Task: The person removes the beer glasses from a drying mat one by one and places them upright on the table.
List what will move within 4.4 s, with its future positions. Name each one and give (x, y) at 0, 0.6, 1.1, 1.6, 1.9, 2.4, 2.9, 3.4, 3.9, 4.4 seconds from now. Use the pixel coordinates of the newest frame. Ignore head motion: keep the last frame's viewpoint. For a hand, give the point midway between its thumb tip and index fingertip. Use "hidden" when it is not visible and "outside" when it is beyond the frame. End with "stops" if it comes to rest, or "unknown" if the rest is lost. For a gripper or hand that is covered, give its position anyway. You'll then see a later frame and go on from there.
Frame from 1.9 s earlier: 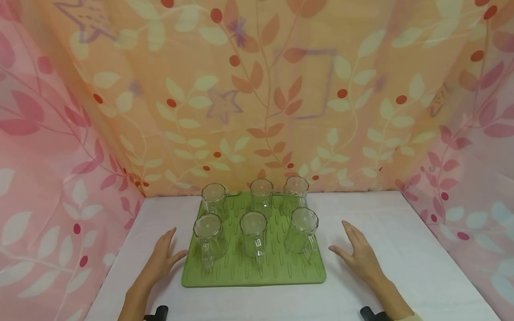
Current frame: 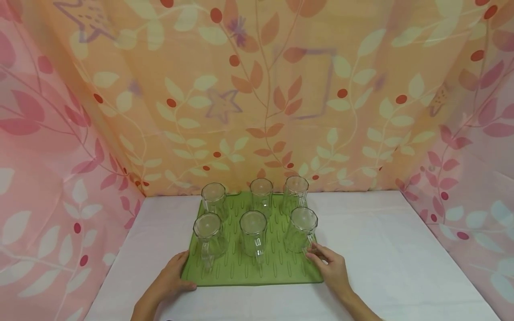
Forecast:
clear glass beer mug: (302, 230) (302, 230) (301, 230) (302, 230) (302, 230) (309, 225) (314, 218) (312, 212) (309, 208) (304, 208)
right hand: (309, 252) (308, 250) (309, 251) (315, 250) (320, 248) (326, 243) (332, 236) (330, 230) (324, 226) (318, 224)

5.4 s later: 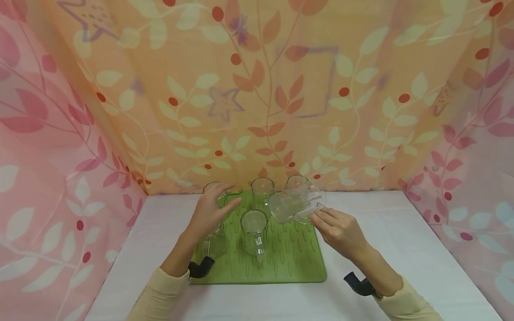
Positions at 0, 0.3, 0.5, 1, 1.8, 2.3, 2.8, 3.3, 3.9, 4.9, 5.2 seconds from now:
left hand: (237, 193) (257, 191) (271, 191) (283, 197) (284, 207) (283, 200) (282, 200) (280, 202) (279, 207) (282, 213) (283, 212)
right hand: (311, 220) (308, 219) (306, 220) (302, 221) (301, 222) (297, 224) (304, 215) (311, 206) (312, 211) stops

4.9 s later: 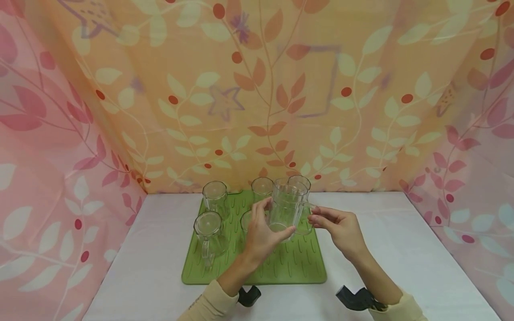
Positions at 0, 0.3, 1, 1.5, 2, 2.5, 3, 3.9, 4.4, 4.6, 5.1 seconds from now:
clear glass beer mug: (286, 207) (287, 206) (292, 205) (299, 198) (315, 187) (329, 181) (339, 179) (337, 187) (334, 191) stops
left hand: (282, 214) (283, 213) (277, 210) (265, 215) (236, 215) (205, 223) (180, 237) (191, 259) (194, 265) stops
right hand: (311, 215) (312, 214) (318, 209) (326, 205) (340, 196) (356, 192) (365, 189) (356, 197) (350, 201) stops

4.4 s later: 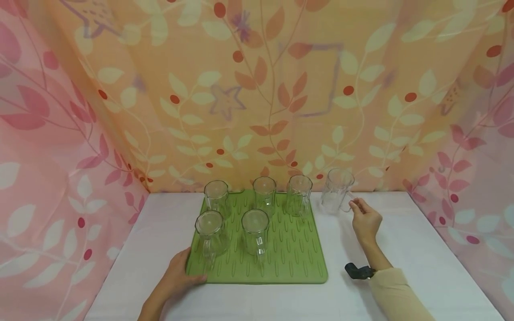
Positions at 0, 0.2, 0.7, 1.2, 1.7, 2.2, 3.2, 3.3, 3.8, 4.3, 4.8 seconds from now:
right hand: (352, 201) (350, 203) (349, 203) (349, 204) (355, 207) (331, 213) (268, 251) (265, 254) (257, 258) (259, 258) (266, 253)

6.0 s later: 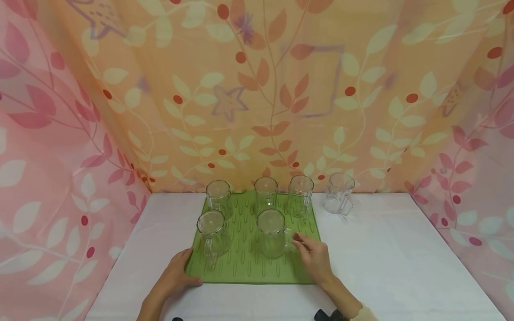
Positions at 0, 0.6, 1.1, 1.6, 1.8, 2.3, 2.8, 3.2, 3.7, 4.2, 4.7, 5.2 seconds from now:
clear glass beer mug: (272, 233) (279, 225) (282, 220) (286, 212) (288, 209) (288, 207) (289, 204) (288, 202) (286, 198) (281, 198) (278, 202) (272, 209)
left hand: (194, 267) (194, 268) (194, 267) (194, 268) (194, 268) (194, 268) (193, 267) (189, 246) (191, 223) (213, 211) (236, 202) (247, 194)
right hand: (292, 240) (299, 231) (304, 226) (308, 219) (311, 217) (311, 215) (311, 212) (311, 211) (309, 211) (307, 211) (305, 214) (298, 220)

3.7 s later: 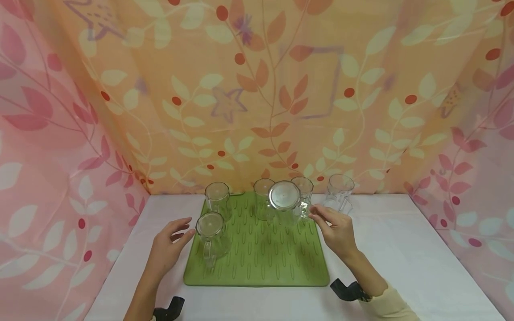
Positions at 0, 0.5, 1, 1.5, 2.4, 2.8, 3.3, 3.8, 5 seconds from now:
clear glass beer mug: (285, 200) (281, 200) (277, 203) (272, 211) (266, 215) (266, 216) (266, 216) (264, 213) (265, 223)
left hand: (190, 225) (212, 213) (235, 204) (246, 196) (258, 203) (259, 205) (259, 204) (259, 209) (259, 221)
right hand: (309, 213) (307, 213) (304, 216) (297, 222) (291, 227) (290, 228) (289, 228) (289, 231) (299, 212)

